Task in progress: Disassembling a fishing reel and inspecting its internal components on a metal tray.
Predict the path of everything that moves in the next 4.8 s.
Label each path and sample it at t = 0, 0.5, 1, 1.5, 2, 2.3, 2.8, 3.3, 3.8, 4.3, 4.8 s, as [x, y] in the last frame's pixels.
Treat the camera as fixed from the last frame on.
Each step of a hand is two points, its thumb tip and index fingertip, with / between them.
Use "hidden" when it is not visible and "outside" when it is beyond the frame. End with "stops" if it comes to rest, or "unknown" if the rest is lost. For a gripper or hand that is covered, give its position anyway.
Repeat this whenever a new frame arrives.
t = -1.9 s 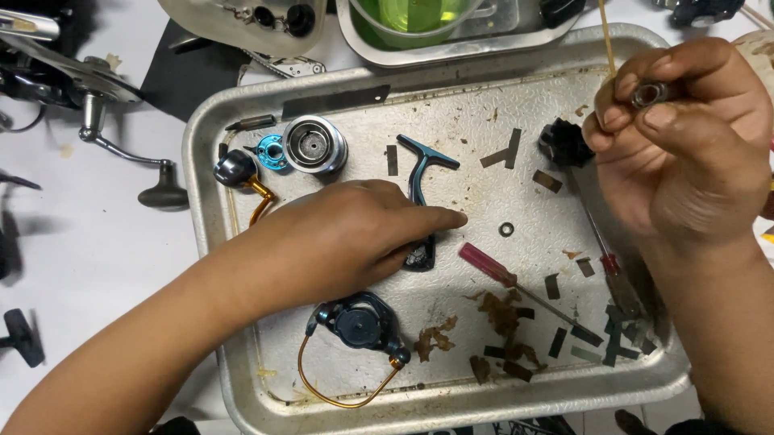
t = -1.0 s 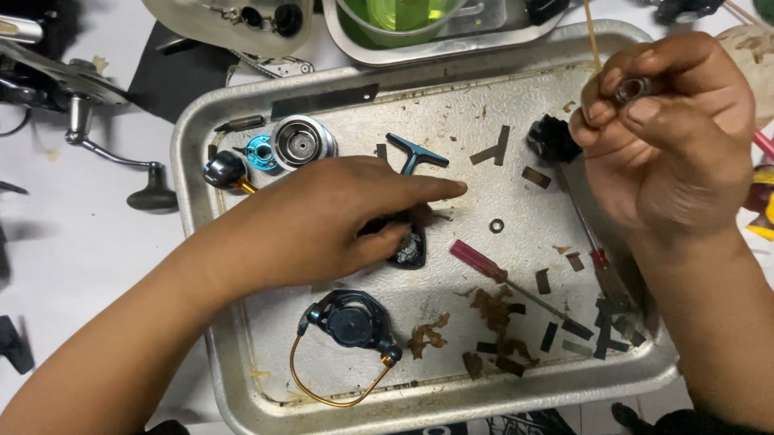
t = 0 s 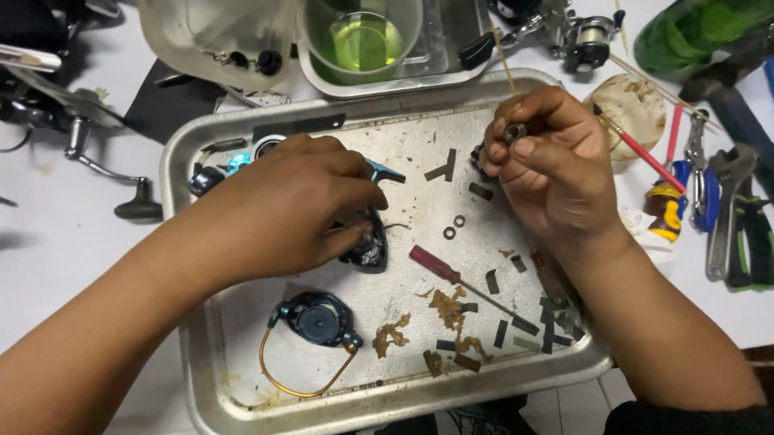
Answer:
dark blue fishing reel body: [365, 230] [368, 234] [372, 238] [373, 239] [370, 241] [370, 240] [369, 234] [339, 213] [338, 238] [350, 275] [359, 275]
cylindrical metal roller bearing: [514, 132] [517, 136] [520, 138] [518, 139] [507, 140] [507, 137] [498, 141] [442, 188] [444, 187] [394, 145] [377, 165]
left hand: [363, 230]/[375, 213] [358, 245]/[350, 234] [364, 241]/[344, 239] [362, 243]/[343, 243] [347, 269]/[360, 238] [333, 259]/[354, 235] [336, 263]/[358, 230] [321, 253]/[320, 204] [317, 269]/[312, 234] [312, 317]/[324, 258] [335, 315]/[328, 264]
right hand: [514, 149]/[520, 122] [521, 152]/[525, 126] [523, 154]/[527, 128] [520, 155]/[524, 128] [507, 155]/[509, 128] [507, 151]/[509, 125] [497, 158]/[501, 132] [434, 198]/[436, 181] [438, 203]/[444, 177] [393, 150]/[399, 129] [382, 176]/[381, 154]

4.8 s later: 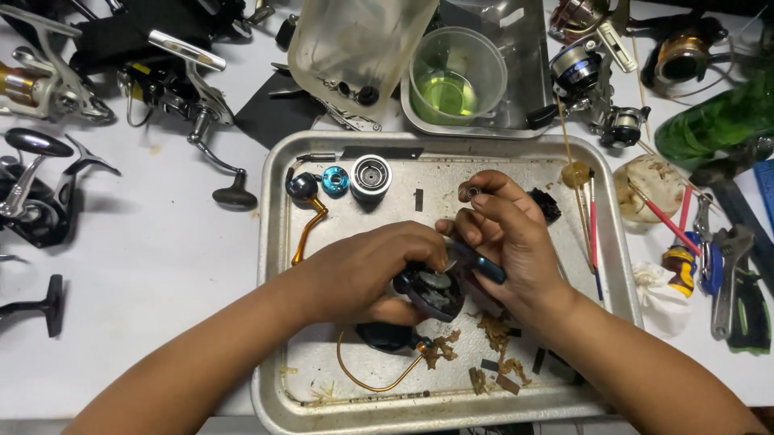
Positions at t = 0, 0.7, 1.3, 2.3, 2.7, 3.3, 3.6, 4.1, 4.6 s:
dark blue fishing reel body: [435, 285] [435, 282] [439, 278] [437, 288] [439, 286] [438, 287] [440, 278] [436, 263] [425, 251]
cylindrical metal roller bearing: [472, 192] [471, 193] [488, 189] [486, 187] [477, 187] [474, 191] [493, 183] [524, 181] [504, 208]
left hand: [436, 310]/[438, 265] [428, 298]/[434, 269] [426, 277]/[436, 260] [424, 284]/[437, 271] [432, 293]/[442, 252] [422, 281]/[445, 263] [424, 264]/[420, 231] [414, 276]/[437, 233] [415, 245]/[422, 210]
right hand: [476, 201]/[475, 184] [476, 200]/[472, 182] [491, 195]/[490, 177] [488, 194]/[489, 176] [480, 194]/[477, 175] [478, 200]/[474, 181] [493, 192]/[500, 176] [524, 193]/[536, 178] [505, 219]/[519, 208]

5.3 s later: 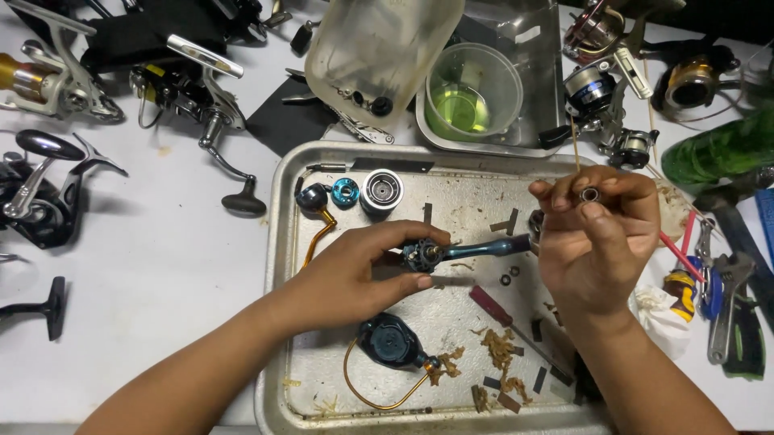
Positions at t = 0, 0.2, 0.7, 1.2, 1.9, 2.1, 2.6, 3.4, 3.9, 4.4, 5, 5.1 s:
dark blue fishing reel body: [438, 254] [434, 251] [428, 239] [417, 233] [412, 248] [413, 251] [420, 258] [426, 276] [419, 273] [428, 261] [418, 264] [417, 262]
cylindrical metal roller bearing: [589, 195] [591, 188] [729, 178] [628, 276] [542, 283] [523, 279] [511, 274] stops
left hand: [430, 280]/[448, 241] [426, 279]/[446, 241] [422, 269]/[429, 213] [407, 244]/[390, 201] [408, 256]/[389, 209] [410, 260]/[395, 215] [413, 272]/[404, 227] [417, 302]/[421, 259] [417, 297]/[417, 264] [416, 289]/[437, 231] [431, 295]/[440, 240] [431, 293]/[440, 235]
right hand: [586, 209]/[605, 194] [585, 203]/[609, 192] [726, 189]/[757, 172] [618, 280]/[633, 269] [538, 293]/[535, 280] [518, 289]/[518, 276] [510, 290]/[503, 272] [514, 276]/[516, 259] [491, 252]/[494, 205] [456, 270]/[447, 248] [439, 266]/[444, 258] [435, 263]/[446, 254]

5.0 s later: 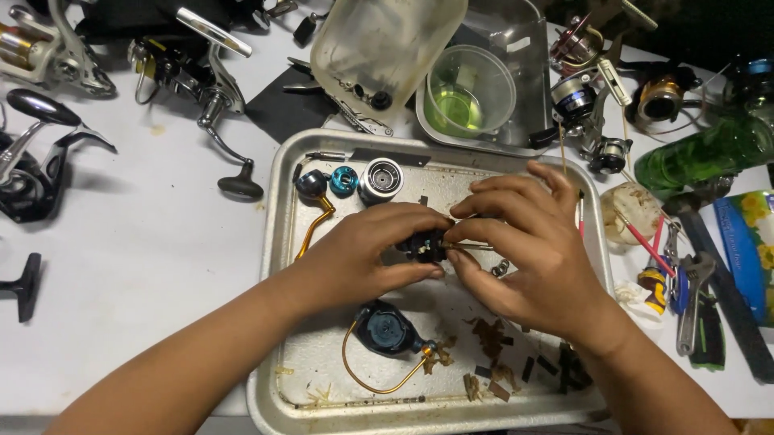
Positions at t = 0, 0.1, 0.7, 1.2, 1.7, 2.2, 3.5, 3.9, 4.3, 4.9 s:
dark blue fishing reel body: [426, 245] [425, 244] [430, 249] [432, 250] [433, 261] [434, 252] [427, 246] [425, 240] [411, 225] [410, 232]
left hand: [436, 278]/[446, 224] [436, 276]/[447, 220] [435, 275]/[452, 218] [439, 266]/[457, 232] [436, 238]/[461, 225] [423, 246]/[454, 218] [436, 261]/[456, 216] [424, 247]/[445, 224] [408, 236]/[424, 208] [417, 251]/[429, 218]
right hand: [447, 247]/[453, 238] [443, 244]/[455, 235] [440, 254]/[454, 242] [451, 235]/[447, 231] [446, 211]/[449, 228] [455, 198]/[453, 212] [450, 248]/[452, 230] [576, 199]/[580, 169] [516, 279]/[513, 266] [511, 273]/[508, 260]

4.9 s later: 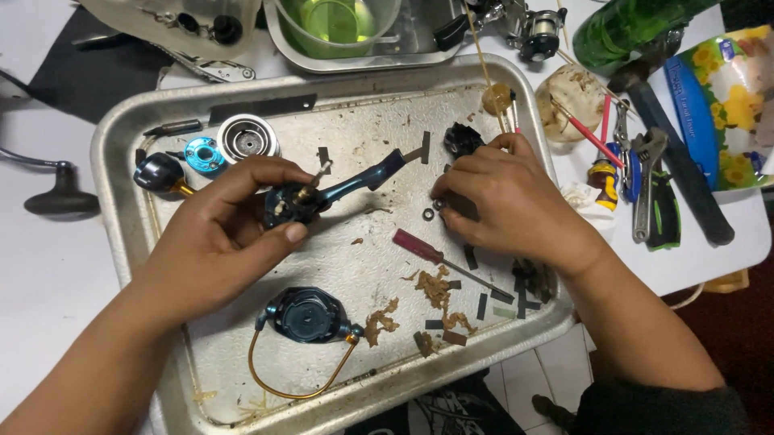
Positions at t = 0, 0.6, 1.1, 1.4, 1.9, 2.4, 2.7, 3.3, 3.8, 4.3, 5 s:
dark blue fishing reel body: [302, 202] [324, 200] [324, 195] [327, 202] [330, 224] stops
small metal ring bearing: [428, 214] [428, 216] [432, 199] [415, 176] [420, 164] [412, 168] [379, 217] [374, 171] [361, 169] [351, 151] [359, 162]
red-handled small paintbrush: [515, 121] [515, 121] [515, 121] [515, 121] [515, 121] [515, 121] [515, 121] [515, 121] [520, 138] [566, 104] [590, 55]
left hand: [302, 231]/[309, 183] [314, 231]/[324, 183] [312, 228]/[323, 188] [319, 236]/[331, 197] [325, 261]/[343, 234] [320, 270]/[355, 228] [374, 248]/[392, 179] [375, 192]/[379, 157] [365, 189]/[367, 161] [352, 166]/[362, 142] [363, 175]/[370, 155]
right hand: [439, 215]/[436, 199] [433, 226]/[428, 210] [433, 212]/[430, 193] [422, 182]/[409, 165] [427, 171]/[419, 148] [420, 179]/[411, 147] [393, 223]/[384, 180] [550, 131]/[553, 118] [519, 138]/[542, 156] [562, 90]/[573, 61] [565, 68]/[559, 62]

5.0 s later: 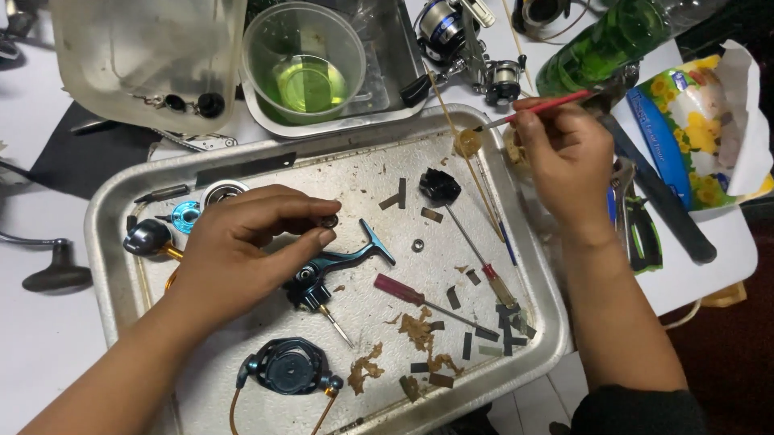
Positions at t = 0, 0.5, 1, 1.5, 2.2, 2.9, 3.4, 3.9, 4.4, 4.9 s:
small metal ring bearing: [328, 221] [327, 220] [326, 220] [324, 218] [321, 214] [318, 211] [320, 211] [318, 208] [313, 197] [316, 198]
red-handled small paintbrush: [538, 108] [512, 121] [514, 122] [520, 118] [530, 110] [518, 118] [513, 121] [533, 109] [560, 128] [399, 163]
left hand: [330, 235]/[337, 215] [330, 233]/[333, 214] [330, 233]/[332, 213] [328, 233]/[330, 209] [323, 227]/[329, 206] [320, 223]/[324, 200] [321, 224]/[326, 200] [319, 226]/[320, 191] [315, 217]/[309, 186] [317, 221]/[310, 186]
right hand: [520, 117]/[515, 111] [491, 127]/[492, 130] [490, 130]/[491, 127] [499, 122]/[500, 125] [510, 116]/[509, 130] [504, 120]/[500, 117] [495, 124]/[500, 133] [512, 113]/[515, 117] [564, 128]/[559, 116] [417, 164]/[415, 149]

